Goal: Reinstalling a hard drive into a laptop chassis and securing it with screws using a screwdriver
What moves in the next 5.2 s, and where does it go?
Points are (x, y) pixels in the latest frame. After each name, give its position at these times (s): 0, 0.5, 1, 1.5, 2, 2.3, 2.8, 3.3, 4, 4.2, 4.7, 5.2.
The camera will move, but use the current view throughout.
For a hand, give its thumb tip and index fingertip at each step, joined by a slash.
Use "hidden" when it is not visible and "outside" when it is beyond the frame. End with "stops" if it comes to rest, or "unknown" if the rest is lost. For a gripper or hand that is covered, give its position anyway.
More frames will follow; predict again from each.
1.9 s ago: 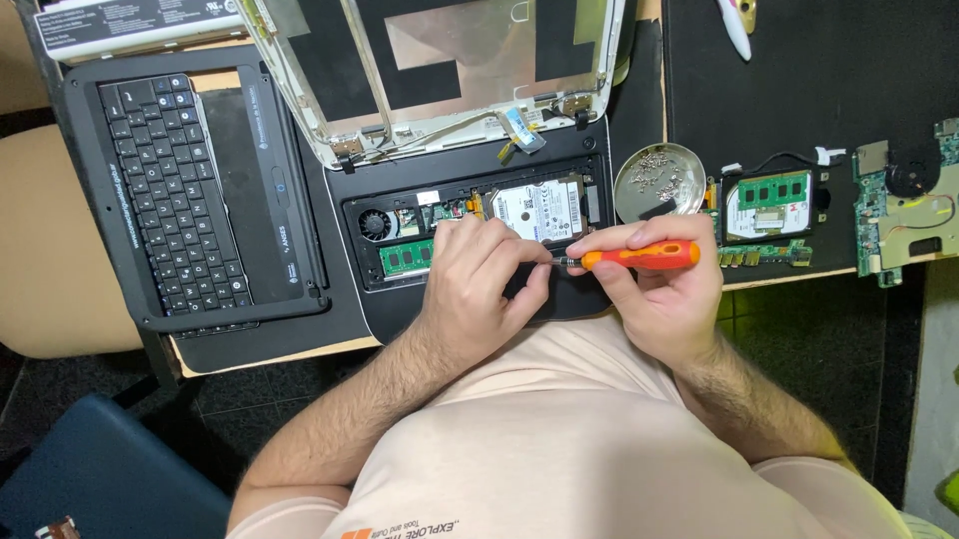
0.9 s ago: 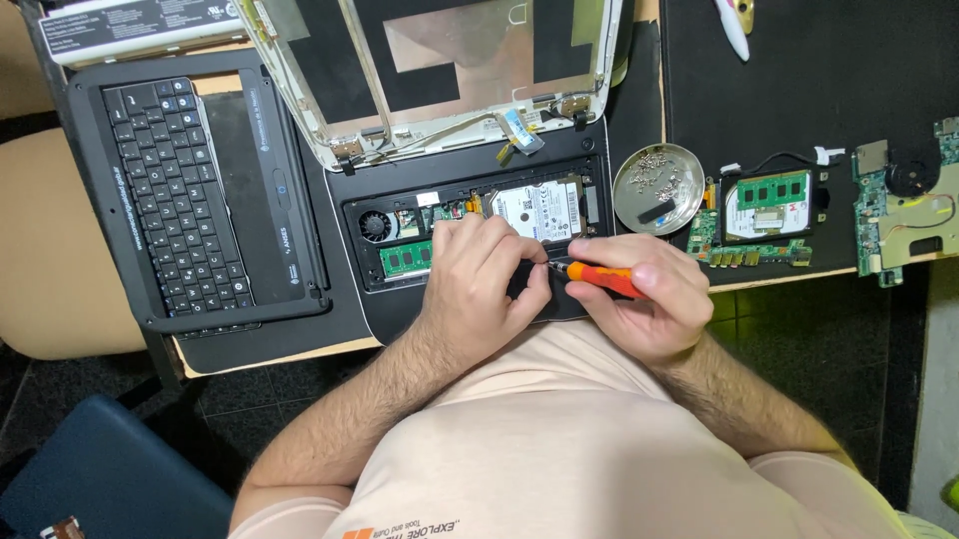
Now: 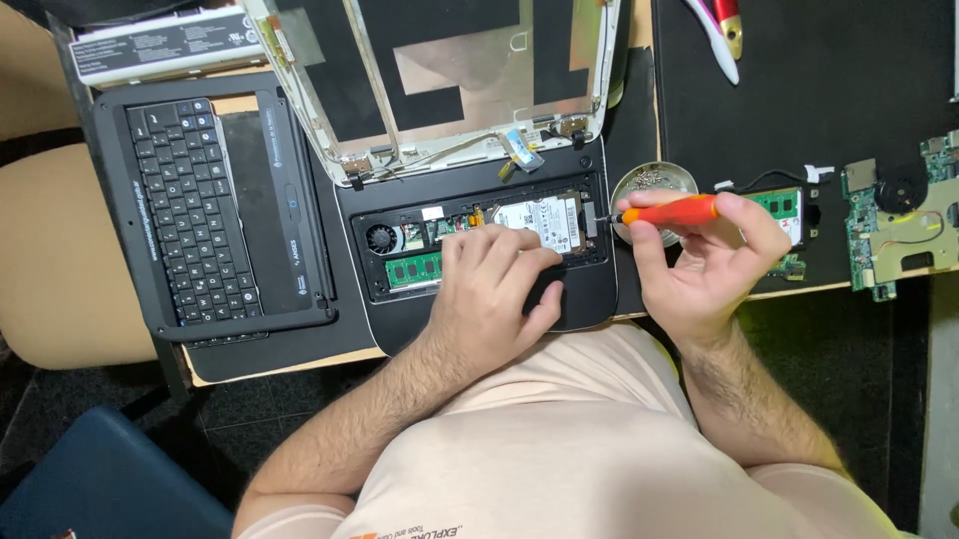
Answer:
orange and red screwdriver: (659, 213) (652, 188) (640, 173) (632, 159) (624, 159) (628, 161) (618, 163) (606, 163) (613, 164) (613, 164) (605, 159) (612, 162)
left hand: (555, 281)/(552, 260) (587, 307)/(582, 223) (593, 299)/(580, 226) (594, 300)/(580, 226) unknown
right hand: (635, 219)/(717, 210) (639, 200)/(705, 172) (623, 183)/(695, 144) (614, 168)/(676, 129) (606, 167)/(656, 130) (610, 170)/(668, 133) (600, 172)/(647, 142) (590, 162)/(617, 143) (595, 159)/(623, 143) (591, 162)/(632, 155) (590, 159)/(615, 144) (592, 160)/(634, 151)

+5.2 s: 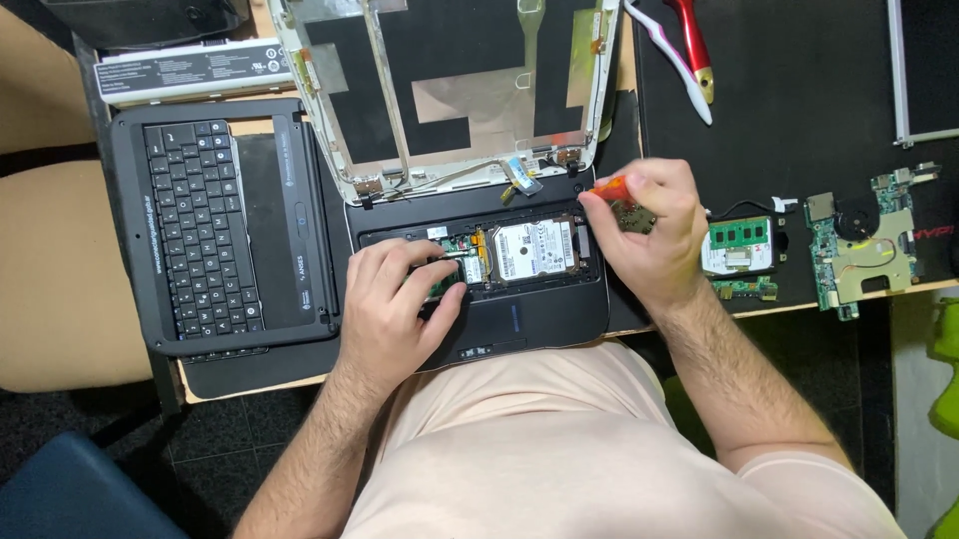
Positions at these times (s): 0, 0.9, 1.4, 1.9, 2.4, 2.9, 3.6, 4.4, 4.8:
orange and red screwdriver: (608, 190) (608, 198) (612, 188) (609, 193) (639, 182) (724, 197) (692, 201) (684, 198) (704, 200)
left hand: (459, 280)/(455, 264) (460, 281)/(456, 267) (459, 283)/(455, 268) (461, 282)/(457, 268) (460, 282)/(458, 271) (463, 278)/(457, 269) (463, 278)/(461, 266) (491, 287)/(491, 273) (498, 287)/(490, 277)
right hand: (589, 189)/(628, 181) (594, 195)/(631, 187) (595, 186)/(629, 173) (594, 190)/(623, 181) (616, 189)/(672, 153) (697, 204)/(769, 167) (666, 208)/(729, 168) (652, 204)/(737, 152) (681, 203)/(742, 166)

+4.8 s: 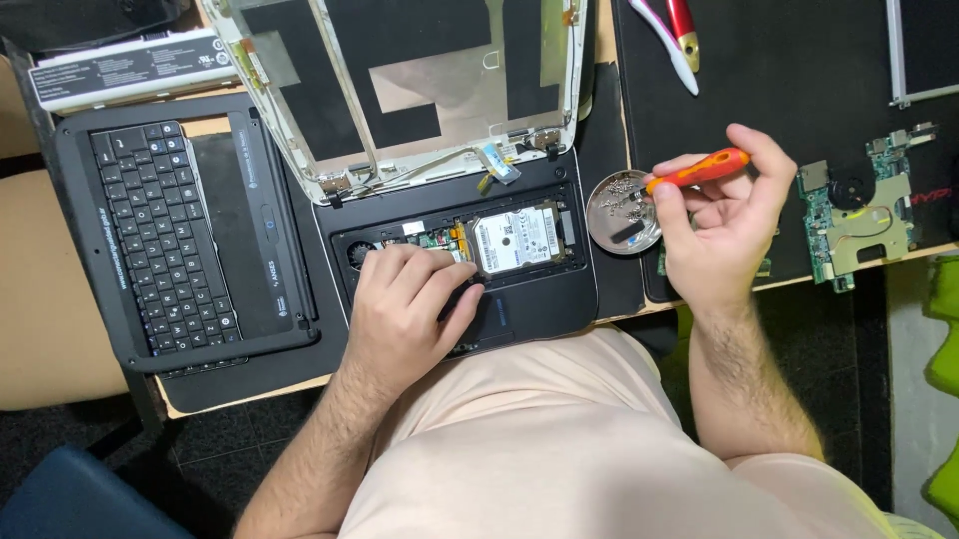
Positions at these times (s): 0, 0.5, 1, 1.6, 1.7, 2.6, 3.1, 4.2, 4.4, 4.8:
orange and red screwdriver: (689, 175) (689, 173) (538, 226) (531, 250) (529, 257) (649, 238) (575, 265) (343, 317) stops
left hand: (478, 281)/(469, 270) (479, 282)/(470, 271) (475, 281)/(477, 267) (472, 281)/(466, 279) (472, 283)/(466, 280) (470, 276)/(459, 276) (328, 331)/(353, 329) (342, 338)/(344, 329) stops
right hand: (665, 180)/(728, 137) (668, 181)/(728, 128) (522, 249)/(561, 170) (511, 270)/(582, 201) (509, 277)/(586, 226) (627, 244)/(706, 231) (559, 274)/(622, 251) (357, 318)/(333, 314) (352, 322)/(330, 320) (354, 323)/(330, 326)

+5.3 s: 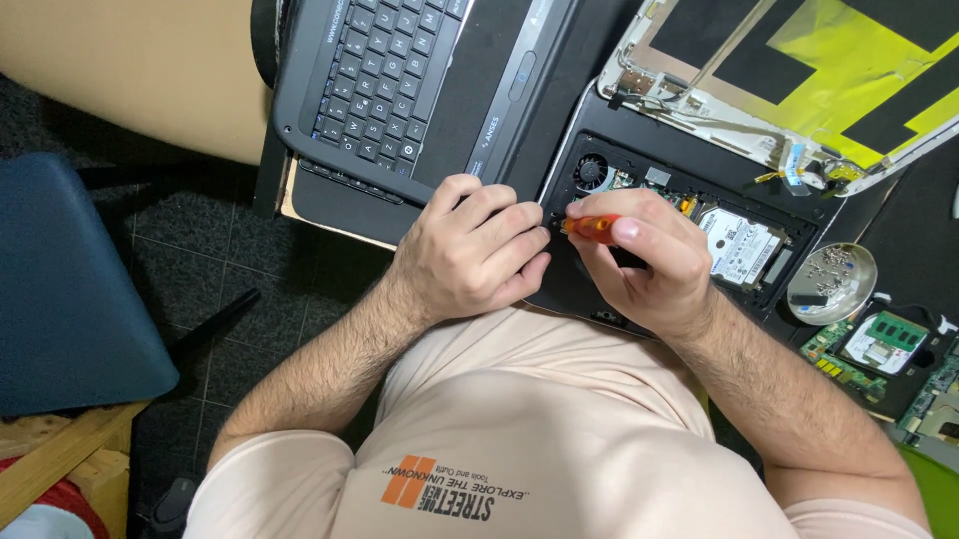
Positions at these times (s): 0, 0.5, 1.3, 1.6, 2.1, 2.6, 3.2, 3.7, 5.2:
right hand: (573, 235)/(611, 223) (575, 232)/(615, 220) (572, 231)/(612, 221) (575, 228)/(610, 219) (580, 232)/(615, 217) (580, 232)/(616, 218) (581, 232)/(618, 222) (576, 232)/(613, 223) (558, 239)/(577, 228)

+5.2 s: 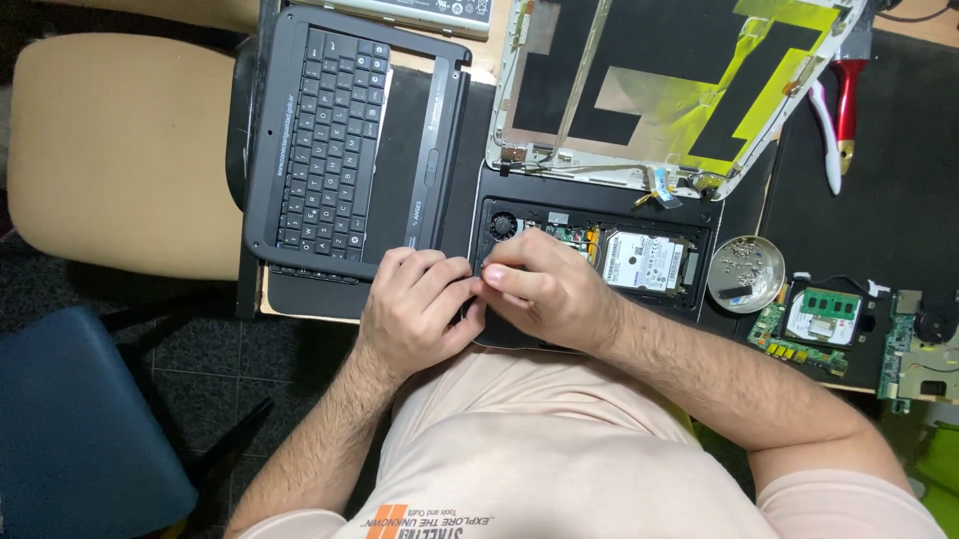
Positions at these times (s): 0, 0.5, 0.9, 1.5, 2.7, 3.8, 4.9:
orange and red screwdriver: (485, 274) (484, 275) (488, 278) (488, 276) (490, 267) (845, 307) (795, 253)
left hand: (482, 291)/(477, 286) (484, 289)/(477, 285) (480, 292)/(475, 288) (482, 289)/(476, 289) (485, 287)/(479, 286) (559, 284)/(547, 284) (576, 281)/(573, 279)
right hand: (482, 287)/(480, 274) (489, 282)/(478, 274) (482, 285)/(479, 282) (486, 286)/(478, 287) (484, 278)/(493, 269) (815, 305)/(917, 299) (763, 260)/(844, 246)

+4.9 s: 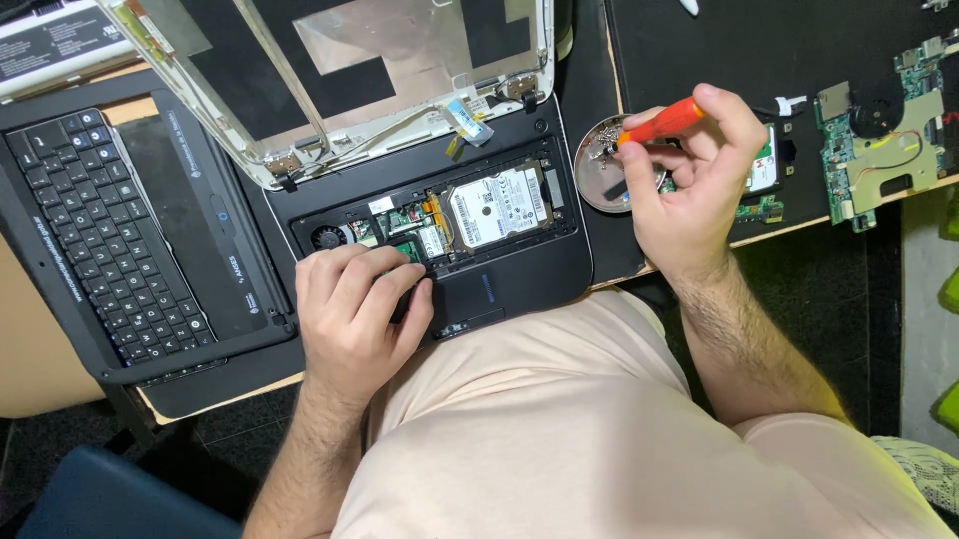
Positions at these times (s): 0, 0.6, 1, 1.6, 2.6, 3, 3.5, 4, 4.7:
orange and red screwdriver: (653, 126) (645, 151) (548, 205) (535, 216) (531, 229) (496, 238) (442, 268) (429, 274) (423, 282)
left hand: (423, 272)/(416, 273) (430, 268)/(419, 268) (484, 270)/(470, 257) (475, 271)/(463, 269) (473, 268)/(464, 269) (415, 291)/(401, 286) (412, 300)/(413, 284) (420, 304)/(416, 284) (425, 304)/(418, 284)
right hand: (630, 144)/(696, 97) (620, 168)/(704, 103) (530, 227)/(589, 152) (516, 241)/(577, 173) (515, 258)/(581, 194) (492, 255)/(530, 216) (440, 272)/(449, 258) (434, 277)/(431, 269) (428, 273)/(421, 285)

